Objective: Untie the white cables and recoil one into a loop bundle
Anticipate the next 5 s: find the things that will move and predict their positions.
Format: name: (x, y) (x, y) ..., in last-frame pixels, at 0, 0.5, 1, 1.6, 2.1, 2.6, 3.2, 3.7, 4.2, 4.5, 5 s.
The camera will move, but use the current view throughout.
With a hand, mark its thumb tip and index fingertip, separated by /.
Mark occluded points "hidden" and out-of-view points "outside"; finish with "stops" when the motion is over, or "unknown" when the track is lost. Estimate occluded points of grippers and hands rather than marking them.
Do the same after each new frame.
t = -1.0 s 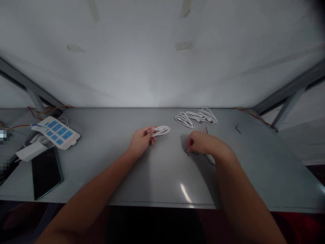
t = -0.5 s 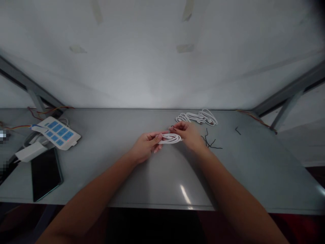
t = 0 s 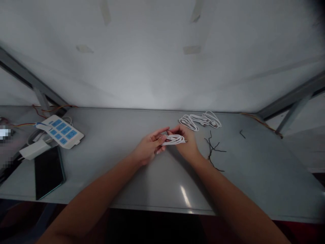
coiled white cable: (173, 140) (166, 131) (169, 133) (164, 130) (162, 131) (157, 136) (162, 136) (162, 135) (162, 136) (163, 138) (164, 140)
black twist tie: (168, 133) (168, 135) (166, 129) (163, 136) (162, 137) (164, 135) (167, 133) (166, 135) stops
left hand: (168, 136)/(170, 128) (161, 129)/(163, 128) (165, 133)/(167, 129) (162, 129)/(163, 127) (159, 129)/(160, 130) (159, 134)/(162, 133) (168, 143)/(167, 132) (166, 138)/(165, 136) (166, 139)/(164, 137) (167, 141)/(167, 139) (166, 136)/(164, 128)
right hand: (168, 135)/(171, 135) (167, 134)/(166, 134) (168, 134)/(167, 134) (164, 135)/(163, 139) (163, 139)/(159, 140) (163, 139)/(158, 142) (167, 135)/(167, 137) (168, 134)/(167, 136) (168, 135)/(168, 137) (168, 137)/(169, 140) (168, 137)/(166, 136)

